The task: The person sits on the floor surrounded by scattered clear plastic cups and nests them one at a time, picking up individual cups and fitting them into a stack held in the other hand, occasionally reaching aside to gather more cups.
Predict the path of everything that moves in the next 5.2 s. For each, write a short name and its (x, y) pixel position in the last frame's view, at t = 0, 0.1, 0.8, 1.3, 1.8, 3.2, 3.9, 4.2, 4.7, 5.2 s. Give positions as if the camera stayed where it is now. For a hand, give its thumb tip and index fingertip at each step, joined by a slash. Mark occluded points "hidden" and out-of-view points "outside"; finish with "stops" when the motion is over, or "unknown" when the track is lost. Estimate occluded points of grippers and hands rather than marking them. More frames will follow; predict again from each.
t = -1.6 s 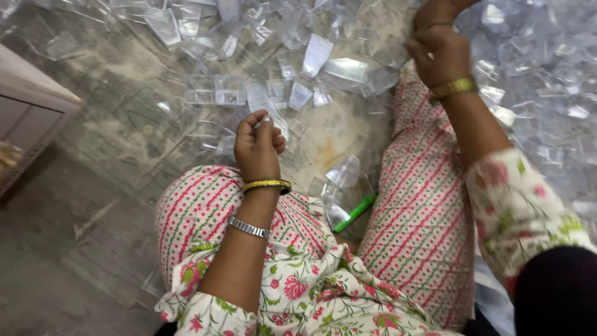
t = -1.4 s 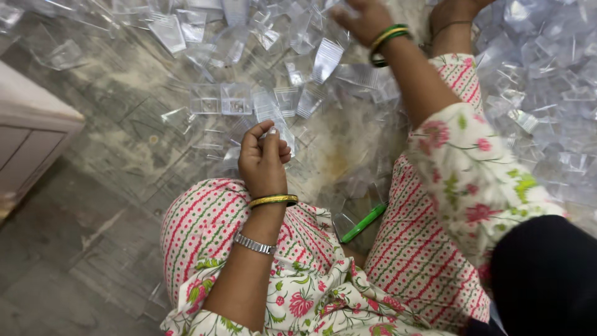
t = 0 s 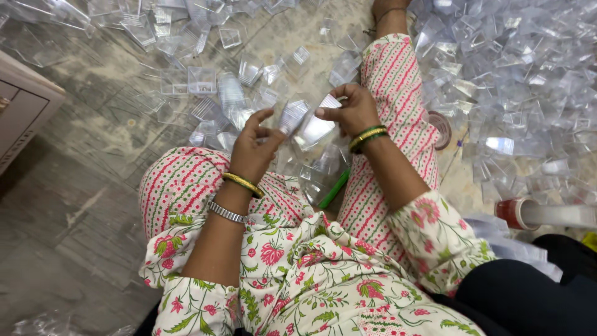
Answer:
tall stack of clear plastic cups: (317, 125) (312, 133) (304, 145) (301, 143) (297, 145) (295, 146) (263, 144) (256, 143) (264, 136) (274, 145)
left hand: (283, 134)/(273, 112) (299, 149)/(286, 113) (307, 160)/(301, 132) (302, 158)/(298, 133) (303, 157)/(290, 131) (303, 156)/(299, 125) (255, 115)/(253, 111) (236, 111)/(252, 107) (254, 110)/(257, 108) (275, 121)/(270, 118)
right hand: (320, 114)/(331, 103) (319, 125)/(327, 116) (318, 145)/(316, 134) (318, 141)/(315, 132) (317, 139)/(311, 133) (319, 144)/(309, 137) (334, 139)/(330, 139) (330, 114)/(323, 109) (296, 119)/(294, 95) (296, 128)/(301, 109)

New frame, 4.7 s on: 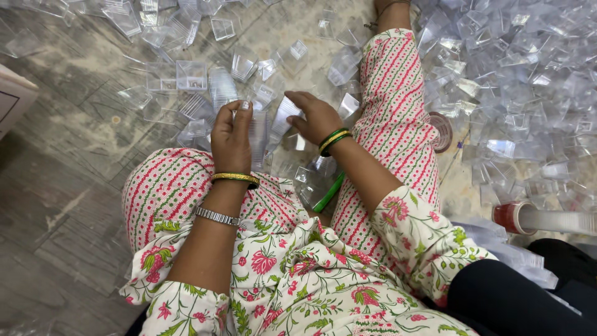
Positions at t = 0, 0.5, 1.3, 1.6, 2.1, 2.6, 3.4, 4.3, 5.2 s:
tall stack of clear plastic cups: (255, 135) (265, 146) (283, 146) (285, 144) (283, 144) (270, 140) (250, 135) (280, 156) (283, 158)
left hand: (244, 108)/(247, 105) (267, 120)/(261, 116) (289, 143)/(285, 113) (290, 143)/(283, 119) (293, 145)/(288, 112) (282, 136)/(272, 109) (248, 111)/(233, 92) (283, 129)/(285, 107) (273, 129)/(288, 129)
right hand: (289, 117)/(288, 91) (290, 125)/(296, 105) (306, 129)/(300, 121) (312, 125)/(304, 117) (310, 132)/(299, 124) (320, 114)/(316, 108) (295, 141)/(298, 131) (317, 99)/(310, 84) (317, 135)/(299, 107)

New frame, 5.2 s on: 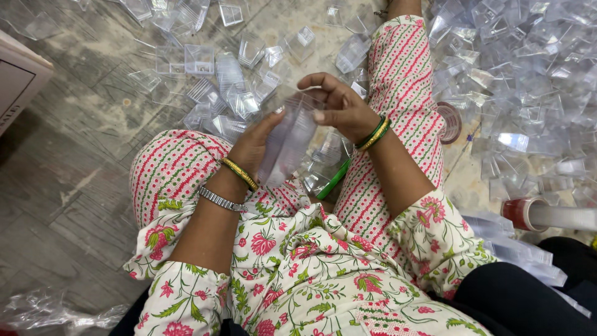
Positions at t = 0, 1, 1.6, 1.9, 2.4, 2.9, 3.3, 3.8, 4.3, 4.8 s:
tall stack of clear plastic cups: (286, 142) (292, 142) (289, 146) (294, 138) (294, 133) (279, 150) (275, 149) (272, 149) (274, 153) (289, 143)
left hand: (278, 113)/(293, 114) (285, 119)/(298, 123) (286, 123)/(294, 122) (288, 123)/(294, 113) (286, 125)/(293, 111) (276, 122)/(284, 113) (267, 112)/(275, 107) (267, 111)/(272, 108) (274, 119)/(277, 111) (293, 131)/(288, 100)
right hand: (320, 118)/(304, 91) (328, 121)/(306, 91) (332, 111)/(312, 83) (330, 112)/(310, 85) (335, 104)/(315, 76) (372, 75)/(367, 54) (476, 100)/(494, 105) (449, 116)/(464, 122) (464, 94)/(489, 97) (310, 104)/(305, 100)

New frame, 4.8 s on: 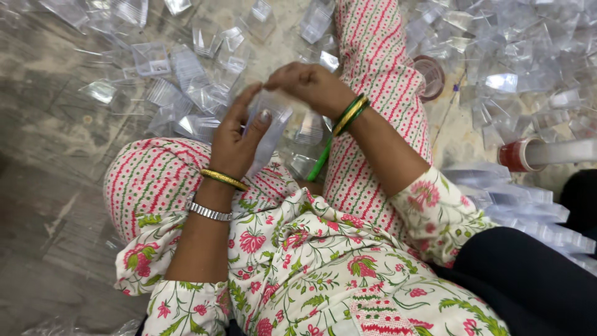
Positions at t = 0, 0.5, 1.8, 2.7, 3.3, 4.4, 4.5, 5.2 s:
tall stack of clear plastic cups: (266, 131) (259, 132) (293, 107) (344, 85) hidden hidden hidden hidden
left hand: (266, 117)/(254, 86) (237, 101)/(253, 87) (185, 98)/(228, 76) (184, 98)/(219, 93) (192, 99)/(219, 96) (218, 102)/(227, 99) (220, 103)/(227, 100) (225, 102)/(231, 99)
right hand: (278, 85)/(275, 82) (292, 53)/(287, 65) (302, 57)/(270, 72) (371, 38)/(341, 38) (426, 158)/(434, 144) (414, 69)/(426, 63) (409, 70)/(421, 66) (433, 77)/(435, 85)

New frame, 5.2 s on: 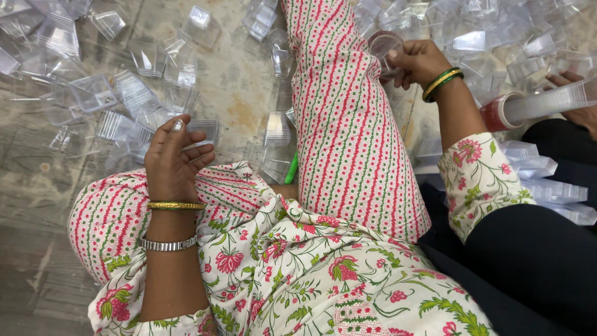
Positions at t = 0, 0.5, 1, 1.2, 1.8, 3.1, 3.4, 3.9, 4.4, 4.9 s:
small stack of clear plastic cups: hidden hidden hidden hidden hidden (234, 103) (232, 95) (211, 107) (200, 106) (204, 108)
left hand: (177, 124)/(186, 118) (176, 124)/(185, 118) (177, 124)/(186, 118) (177, 124)/(185, 117) (108, 122)/(95, 113) (155, 98)/(164, 101) (200, 111)/(185, 89) (229, 124)/(206, 80) (221, 118)/(192, 80) (224, 123)/(200, 88)
right hand: (394, 52)/(398, 60) (408, 34)/(407, 47) (395, 40)/(392, 53) (410, 29)/(409, 40) (378, 2)/outside (251, 114)/(237, 99) (232, 84)/(223, 76) (242, 73)/(238, 71) (231, 106)/(220, 93) (223, 97)/(220, 89)

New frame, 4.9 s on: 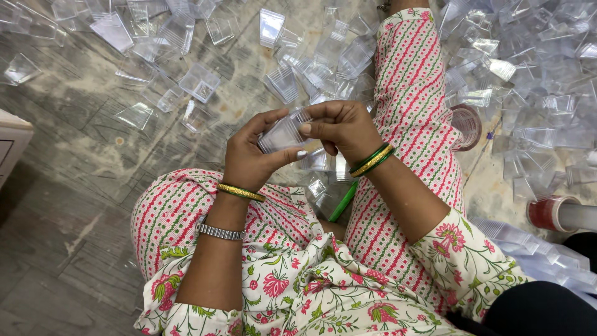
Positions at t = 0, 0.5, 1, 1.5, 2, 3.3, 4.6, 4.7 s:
small stack of clear plastic cups: (285, 133) (284, 134) (283, 133) (251, 133) (263, 131) (299, 138) (273, 145) (270, 143)
left hand: (301, 153)/(288, 114) (297, 147)/(280, 117) (298, 147)/(288, 110) (237, 101)/(235, 106) (259, 102)/(256, 107) (306, 152)/(305, 117) (269, 109)/(266, 106) (262, 106)/(260, 105)
right hand: (306, 128)/(302, 119) (310, 128)/(302, 120) (310, 128)/(305, 121) (300, 70)/(304, 71) (288, 74)/(276, 57) (323, 130)/(314, 129) (325, 152)/(324, 143) (325, 145)/(319, 137)

